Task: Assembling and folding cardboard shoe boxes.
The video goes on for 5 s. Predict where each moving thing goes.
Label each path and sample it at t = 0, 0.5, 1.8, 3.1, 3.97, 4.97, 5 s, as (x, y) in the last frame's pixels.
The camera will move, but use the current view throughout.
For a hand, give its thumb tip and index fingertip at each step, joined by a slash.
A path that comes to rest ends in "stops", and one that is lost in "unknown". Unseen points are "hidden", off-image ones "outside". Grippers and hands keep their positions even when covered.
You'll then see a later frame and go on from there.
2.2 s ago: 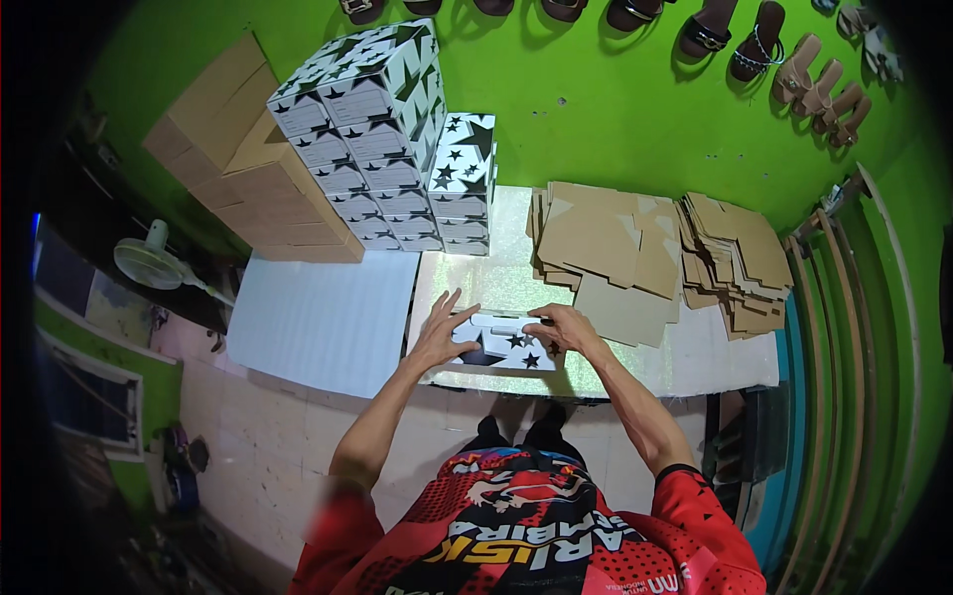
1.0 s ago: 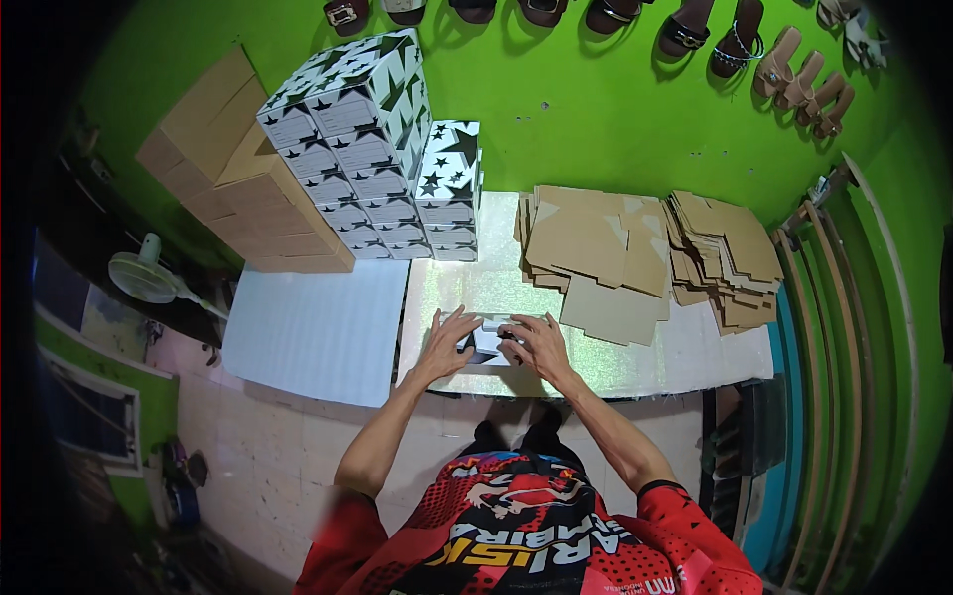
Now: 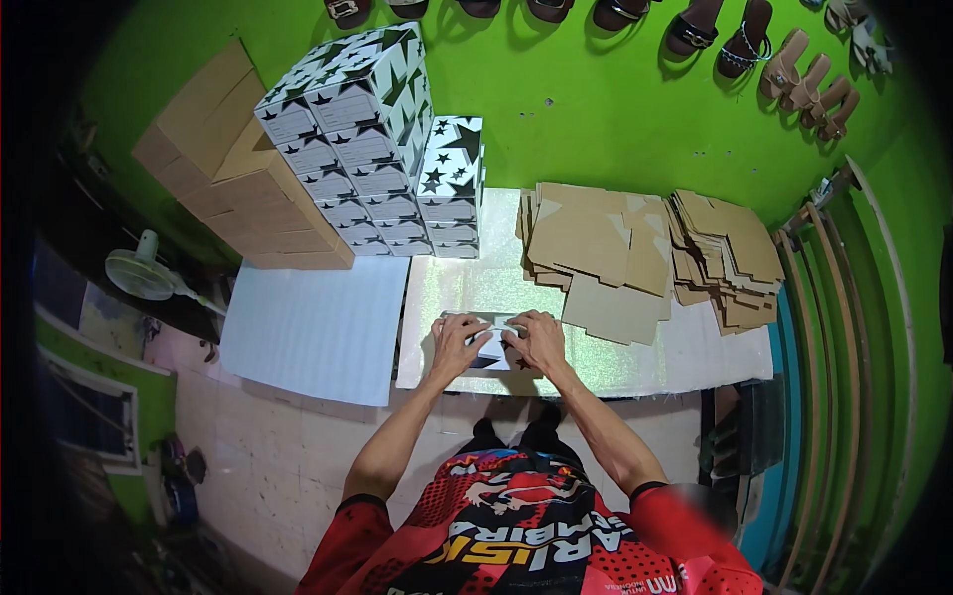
white shoe box with black stars: (493, 341) (506, 368) (492, 327) (489, 313) (499, 336) (450, 129) (451, 128)
left hand: (492, 342)/(486, 326) (484, 407)/(487, 340) (510, 384)/(480, 338) (473, 364)/(470, 305) (490, 403)/(490, 370) (418, 206)/(429, 169) (417, 207)/(428, 170)
right hand: (505, 334)/(512, 324) (495, 401)/(496, 361) (522, 392)/(515, 357) (517, 359)/(508, 306) (524, 399)/(508, 379) (473, 188)/(453, 159) (471, 188)/(452, 159)

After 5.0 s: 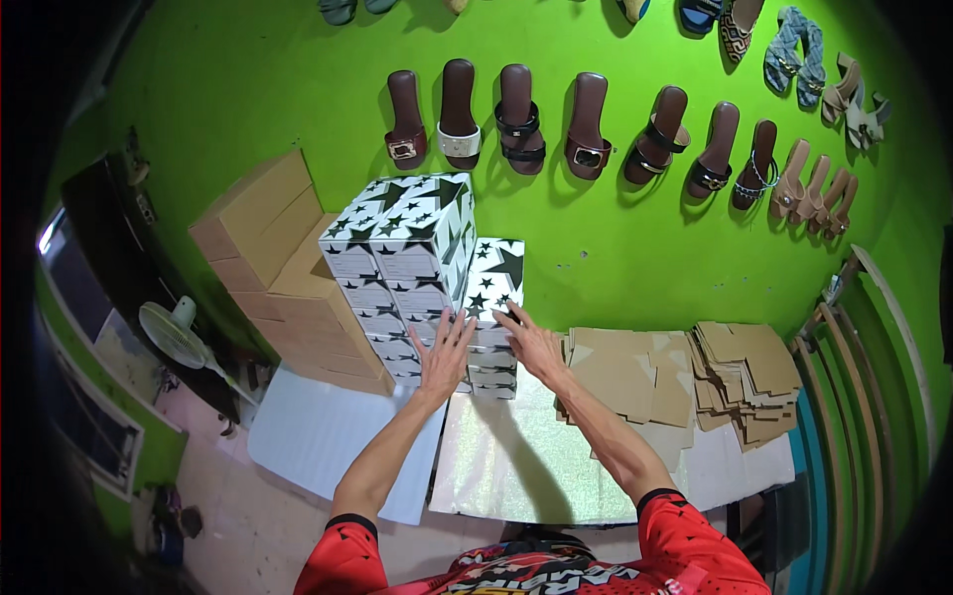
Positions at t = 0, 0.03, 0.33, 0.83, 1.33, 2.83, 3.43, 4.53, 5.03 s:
bunch of flat brown cardboard blanks: (628, 373) (628, 373) (628, 373) (628, 373) (628, 373) (624, 375) (615, 374) (754, 347) (751, 349)
left hand: (463, 352)/(475, 320) (462, 352)/(474, 320) (464, 354)/(472, 321) (462, 355)/(467, 321) (485, 400)/(493, 371) (570, 413)/(541, 400) (561, 400)/(540, 393) (712, 353)/(691, 345) (600, 394)/(567, 380)
right hand: (514, 340)/(497, 312) (513, 339)/(496, 312) (509, 340)/(495, 315) (506, 340)/(492, 314) (514, 386)/(529, 351) (657, 409)/(676, 392) (660, 399)/(682, 389) (793, 346)/(806, 340) (666, 393)/(674, 373)

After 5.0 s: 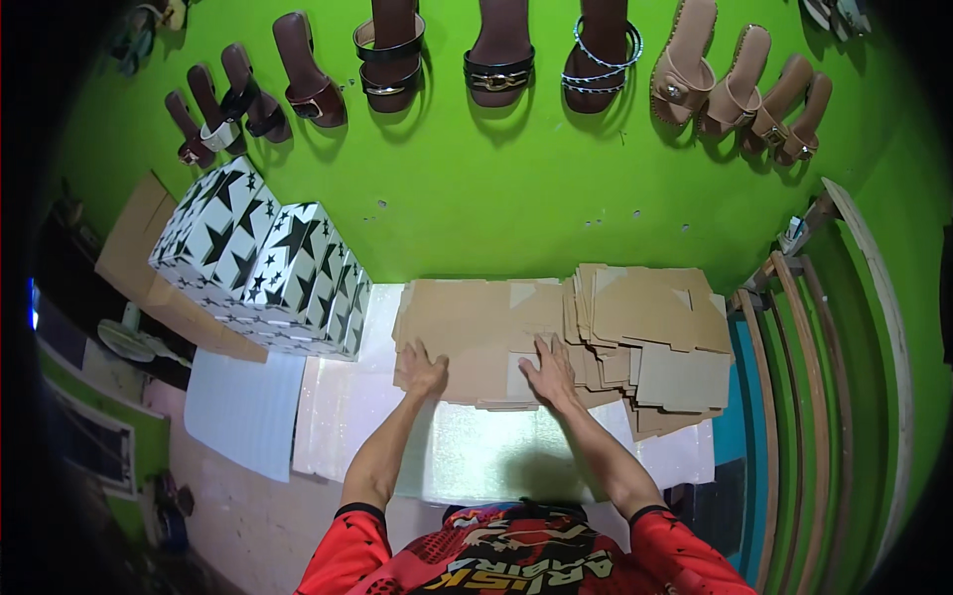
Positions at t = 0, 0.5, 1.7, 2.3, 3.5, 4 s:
bunch of flat brown cardboard blanks: (482, 339) (474, 340) (467, 349) (483, 373) (640, 329) (650, 320)
left hand: (449, 356)/(417, 338) (427, 353)/(401, 328) (407, 352)/(403, 350) (407, 403)/(399, 377) (572, 315)/(537, 271) (451, 350)/(421, 330)
right hand: (527, 360)/(545, 333) (509, 359)/(542, 335) (502, 348)/(549, 345) (557, 376)/(587, 347) (721, 312)/(747, 295) (519, 342)/(535, 312)

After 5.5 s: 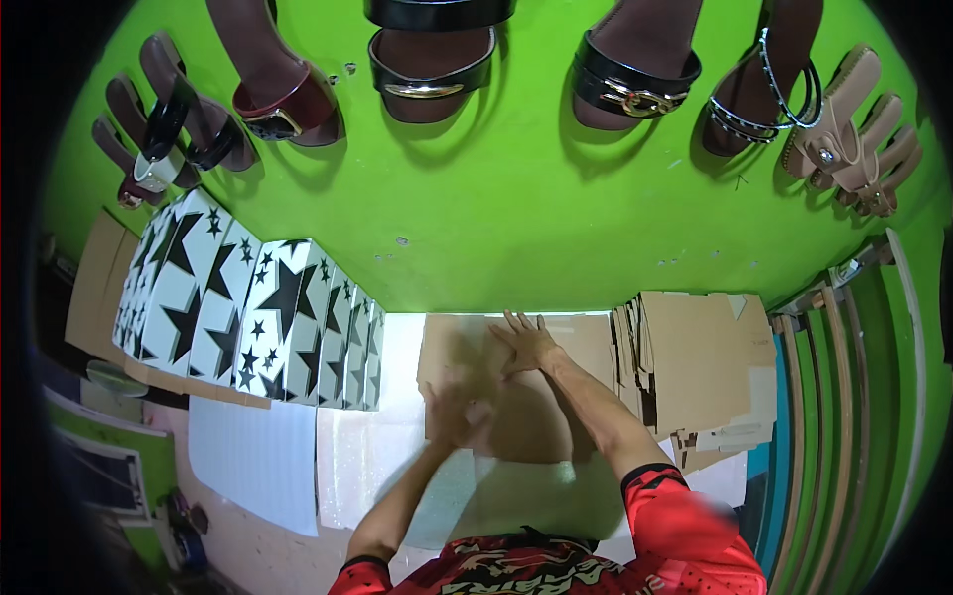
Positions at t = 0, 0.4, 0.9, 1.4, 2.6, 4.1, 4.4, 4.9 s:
bunch of flat brown cardboard blanks: (515, 384) (510, 407) (507, 446) (509, 471) (717, 382) (704, 361) stops
bunch of flat brown cardboard blanks: hidden hidden (505, 381) (505, 381) (505, 381) (497, 423) (497, 429) (488, 439)
left hand: (482, 418)/(467, 378) (519, 475)/(514, 433) (526, 475)/(514, 433) (526, 478)/(512, 440) (557, 491)/(551, 462) (519, 523)/(517, 495) (515, 530)/(510, 501) unknown
right hand: (501, 380)/(490, 325) (499, 402)/(483, 345) (497, 391)/(473, 369) (512, 442)/(484, 421) (632, 334)/(635, 310) (480, 414)/(483, 359) (481, 408)/(485, 354) (481, 411)/(492, 358)

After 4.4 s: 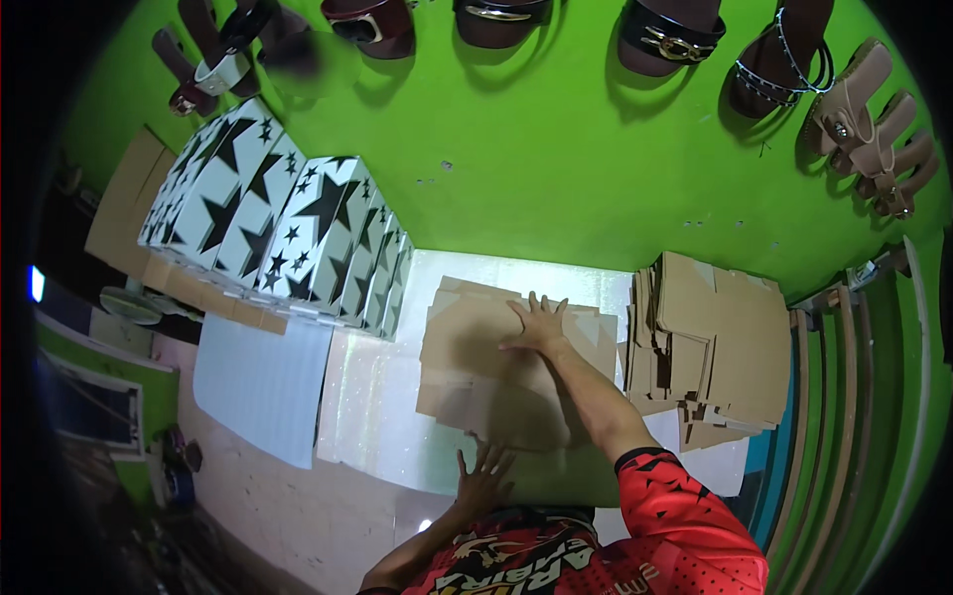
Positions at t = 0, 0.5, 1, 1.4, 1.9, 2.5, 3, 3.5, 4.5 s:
bunch of flat brown cardboard blanks: (515, 364) (505, 374) (515, 375) (514, 384) (499, 414) (644, 441) (713, 339) (706, 331) (724, 308)
brown cardboard shoe box blank: hidden hidden hidden hidden hidden hidden (728, 338) (725, 325) (684, 334)
right hand: (498, 352)/(510, 300) (498, 355)/(516, 305) (502, 349)/(532, 306) (507, 354)/(523, 332) (509, 432)/(500, 412) (738, 449)/(745, 417) (707, 358)/(729, 324) (723, 339)/(740, 306) (711, 312)/(737, 289)

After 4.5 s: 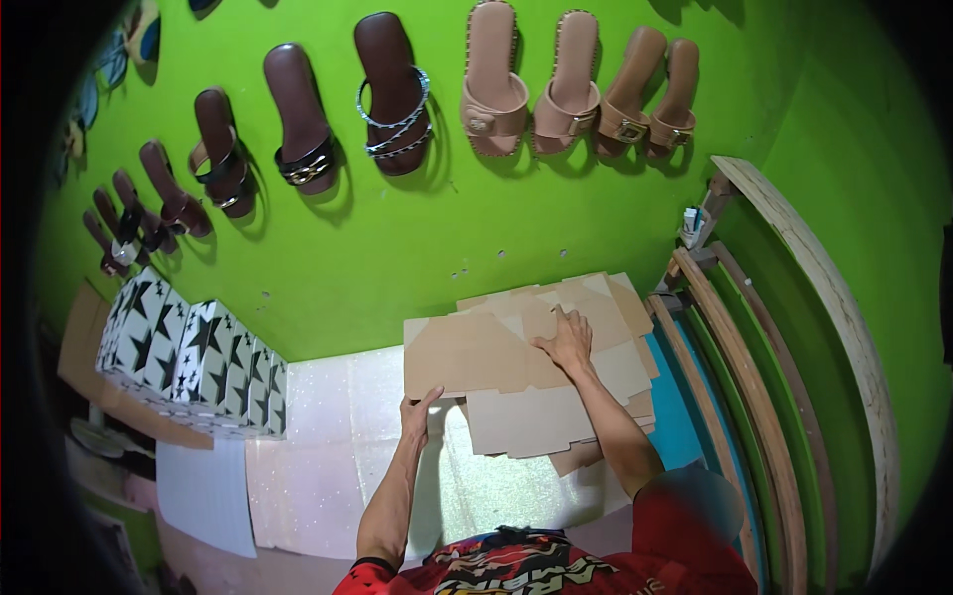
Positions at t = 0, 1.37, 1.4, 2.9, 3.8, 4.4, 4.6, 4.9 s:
brown cardboard shoe box blank: (514, 369) (382, 478) (378, 478) (346, 475) (365, 484) (358, 485) (355, 484) (363, 487)
left hand: (439, 390)/(427, 383) (329, 480)/(338, 487) (323, 479)/(333, 488) (334, 475)/(321, 457) (331, 460)/(325, 452) (321, 458)/(319, 428) (339, 464)/(325, 435) (355, 482)/(340, 458)
right hand: (534, 339)/(557, 309) (443, 438)/(437, 444) (444, 437)/(438, 442) (351, 551)/(324, 536) (385, 537)/(365, 519) (355, 508)/(364, 484) (351, 496)/(348, 451) (358, 490)/(366, 452)

